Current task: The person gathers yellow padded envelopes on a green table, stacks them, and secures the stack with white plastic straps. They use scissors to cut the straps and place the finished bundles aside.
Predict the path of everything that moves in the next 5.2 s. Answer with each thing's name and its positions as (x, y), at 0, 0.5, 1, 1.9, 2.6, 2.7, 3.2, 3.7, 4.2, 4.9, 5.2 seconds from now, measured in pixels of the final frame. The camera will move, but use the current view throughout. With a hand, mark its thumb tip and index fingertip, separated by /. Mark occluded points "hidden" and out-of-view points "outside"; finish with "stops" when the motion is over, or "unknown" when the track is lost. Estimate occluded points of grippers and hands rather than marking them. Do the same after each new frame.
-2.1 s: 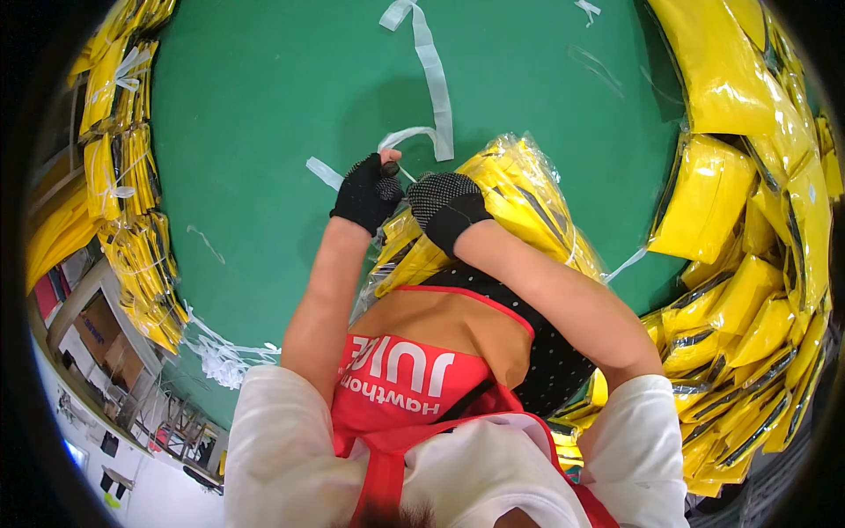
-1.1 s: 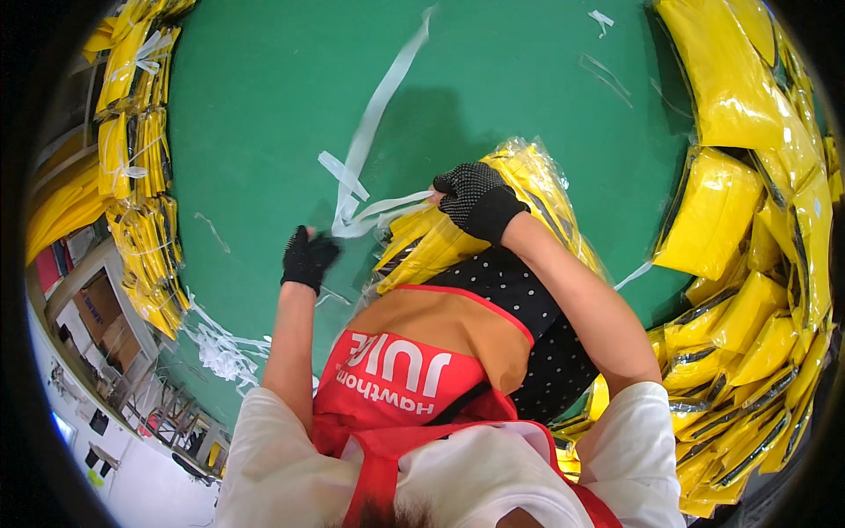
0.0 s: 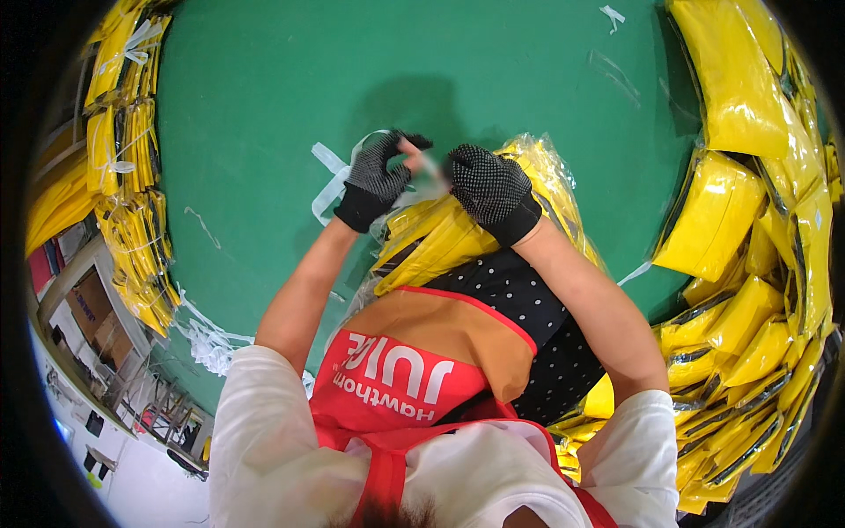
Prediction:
bundle of yellow envelopes: (478, 227) (478, 227) (478, 227) (541, 273) (513, 256) (529, 271) (524, 237) (562, 309) (533, 211) (543, 284) (533, 281)
white tying strap: (412, 165) (423, 178) (401, 186) (508, 273) (492, 228) (489, 252) (519, 222) (535, 269) (518, 184) (559, 250) (551, 260)
left hand: (415, 162)/(414, 154) (412, 153)/(419, 156) (390, 140)/(377, 153) (480, 258)/(469, 240) (475, 127)/(488, 137) (461, 113)/(489, 127) (409, 114)/(426, 116) (520, 285)/(575, 247) (411, 113)/(437, 121) (495, 240)/(515, 194) (507, 245)/(501, 221)
right hand: (449, 189)/(444, 169) (455, 183)/(445, 173) (431, 239)/(430, 233) (523, 323)/(547, 326) (593, 310)/(577, 282) (609, 331)/(603, 298) (609, 326)/(603, 297) (537, 342)/(599, 316) (576, 307)/(570, 278) (535, 327)/(586, 323) (562, 317)/(579, 318)

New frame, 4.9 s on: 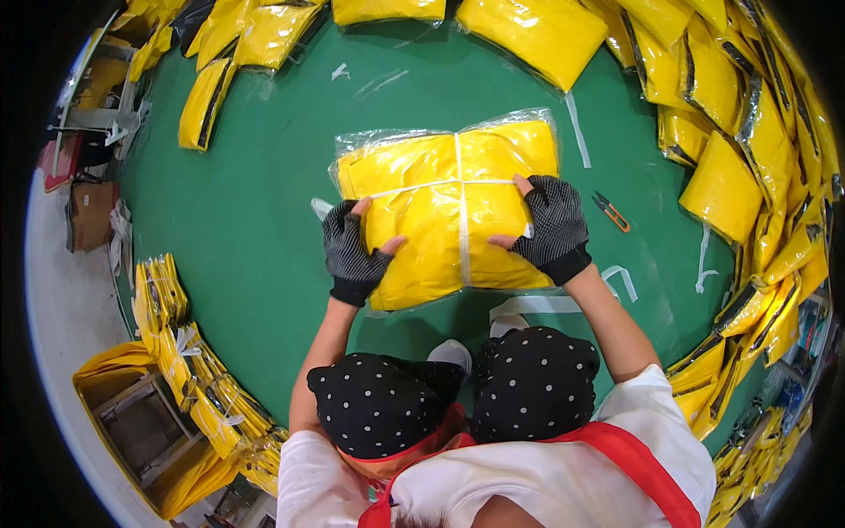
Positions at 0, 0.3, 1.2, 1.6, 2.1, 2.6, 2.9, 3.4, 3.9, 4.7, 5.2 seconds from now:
bundle of yellow envelopes: (449, 211) (445, 218) (411, 224) (411, 224) (411, 224) (411, 224) (411, 224) (411, 224) (411, 224) (411, 224) (478, 192)
white tying strap: (461, 185) (458, 196) (358, 220) (362, 223) (360, 214) (338, 234) (339, 233) (336, 234) (343, 231) (349, 225) (398, 191)
orange-handled scissors: (611, 211) (611, 211) (661, 162) (456, 210) (387, 310) (356, 292) (357, 286) (344, 273) (347, 283) (334, 286) (573, 111)
left hand: (393, 233)/(355, 203) (401, 225)/(373, 221) (317, 293)/(301, 285) (343, 275)/(353, 271) (353, 248)/(334, 220) (317, 278)/(331, 287) (315, 275)/(329, 281) (311, 282)/(333, 282) (315, 281)/(335, 276) (316, 280)/(332, 274) (366, 282)/(364, 281)
right hand: (499, 238)/(525, 183) (515, 206)/(533, 190) (661, 150)/(649, 153) (429, 196)/(440, 225) (365, 294)/(365, 317) (343, 277)/(342, 298) (341, 270)/(339, 292) (335, 264)/(334, 279) (331, 266)/(329, 287) (321, 273)/(326, 302) (562, 134)/(559, 128)

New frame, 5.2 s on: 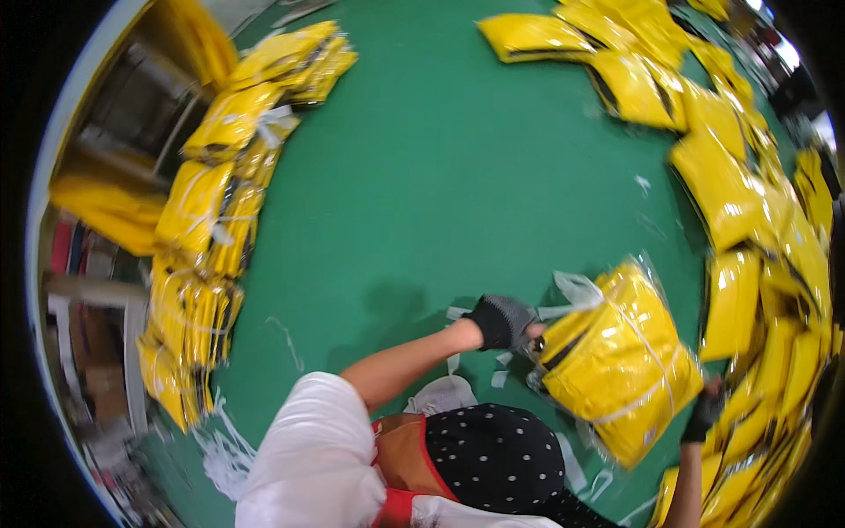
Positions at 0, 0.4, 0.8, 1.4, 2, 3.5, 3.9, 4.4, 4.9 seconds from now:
bundle of yellow envelopes: (621, 359) (618, 349) (443, 123) hidden hidden hidden hidden hidden hidden
white tying strap: (581, 296) (575, 282) (433, 56) hidden hidden hidden hidden hidden hidden
orange-handled scissors: (710, 385) (709, 410) (707, 434) (700, 468) (559, 491) (446, 527) (528, 493) (537, 526) outside
long white strap: hidden hidden hidden hidden hidden (606, 474) (579, 411) (601, 493) (551, 444)
left hand: (539, 341)/(523, 331) (574, 317)/(576, 301) (342, 78)/(358, 77) (506, 376)/(520, 326) (567, 318)/(588, 313) (720, 367)/(715, 367) (699, 218)/(698, 210) (631, 438)/(641, 455) (651, 367)/(650, 369)
right hand: (698, 391)/(697, 384) (667, 360)/(653, 355) (552, 163)/(531, 164) (706, 449)/(691, 456) (559, 486)/(558, 490) (459, 516)/outside (527, 491)/(530, 504) (534, 525)/(530, 523) outside

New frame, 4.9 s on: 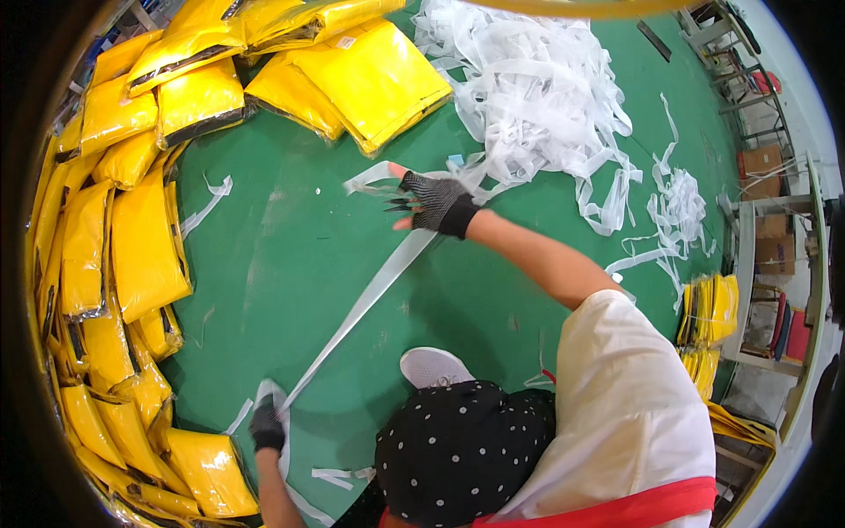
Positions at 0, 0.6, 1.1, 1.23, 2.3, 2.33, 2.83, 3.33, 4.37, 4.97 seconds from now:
orange-handled scissors: (401, 205) (303, 297) (326, 143) (292, 259) (275, 356) (275, 352) (238, 347) (202, 340) stops
long white strap: (357, 314) (283, 405) (261, 425) (261, 425) (244, 447) (243, 444) (273, 474) (239, 436) stops
yellow padded envelope: (211, 471) (211, 471) (211, 471) (211, 471) (211, 471) (211, 471) (211, 471) (213, 466) (313, 489) (305, 473)
left hand: (273, 420)/(271, 413) (231, 430)/(219, 424) (327, 502)/(315, 502) (355, 462)/(335, 470) outside outside outside (238, 498)/(238, 506) (343, 523)/(350, 517) outside
right hand: (400, 228)/(393, 174) (319, 330)/(300, 289) (323, 162)/(323, 157) (296, 277)/(290, 257) (281, 361)/(267, 337) (282, 359)/(272, 341) (287, 106)/(284, 79) (204, 333)/(192, 316) (296, 479)/(290, 453) (297, 468)/(274, 462)

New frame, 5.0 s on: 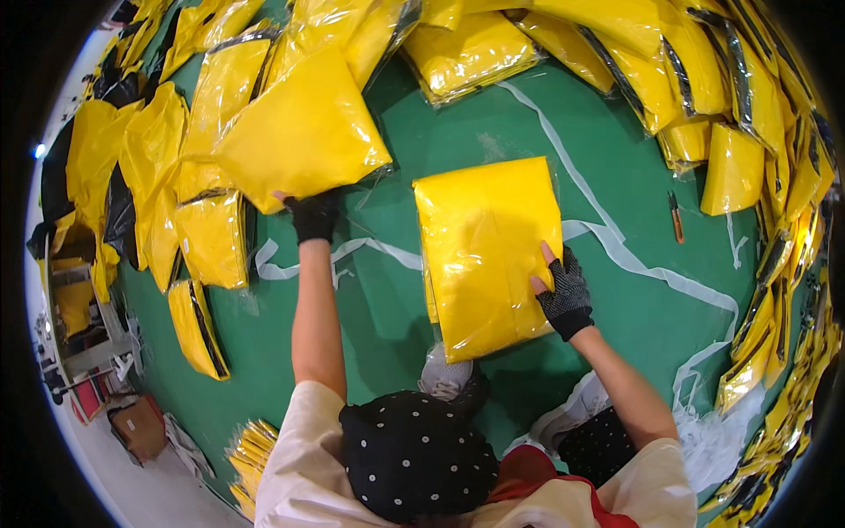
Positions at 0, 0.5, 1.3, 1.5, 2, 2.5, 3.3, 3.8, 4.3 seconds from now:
yellow padded envelope: (488, 257) (511, 227) (511, 227) (511, 227) (511, 227) hidden hidden hidden hidden
yellow padded envelope: (304, 135) (303, 144) (498, 263) (492, 257) (497, 218) stops
yellow padded envelope: hidden hidden hidden hidden hidden outside outside outside (645, 182)
left hand: (295, 186)/(324, 173) (249, 242)/(243, 224) (412, 252)/(406, 246) (415, 250)/(400, 240) (482, 186)/(456, 129) (552, 194)/(535, 148) (536, 182)/(521, 149) outside outside
right hand: (540, 280)/(551, 247) (544, 202)/(546, 143) (526, 261)/(522, 234) (524, 248)/(540, 216) (529, 337)/(540, 263) (533, 311)/(545, 265) (557, 291)/(558, 279) outside (711, 234)/(708, 225)

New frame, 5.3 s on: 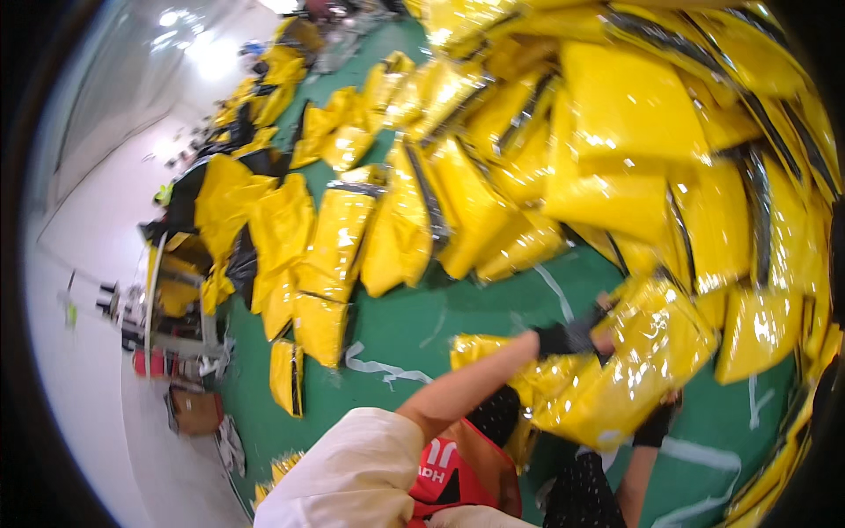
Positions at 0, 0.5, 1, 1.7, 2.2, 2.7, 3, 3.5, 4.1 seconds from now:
yellow padded envelope: (601, 409) (591, 397) (474, 406) (497, 378) (497, 378) (497, 378) (497, 378) hidden hidden
yellow padded envelope: (647, 343) (642, 289) hidden hidden hidden hidden hidden hidden hidden
yellow padded envelope: (469, 205) (469, 205) (469, 205) (469, 205) (469, 205) (432, 218) (448, 219) (454, 270) (470, 390)
left hand: (609, 338)/(599, 301) (579, 301)/(590, 294) (430, 406)/(442, 405) (508, 349)/(499, 330) (503, 338)/(497, 331) (397, 237)/(416, 240) (404, 235)/(432, 226) (373, 272)/(401, 269) (392, 417)/(385, 399)
right hand: (676, 392)/(667, 377) (691, 349)/(673, 319) (503, 412)/(528, 394) (519, 410)/(536, 399) (539, 399)/(555, 392) (418, 199)/(453, 172) (458, 207)/(502, 173) (493, 281)/(511, 252) (504, 442)/(527, 410)

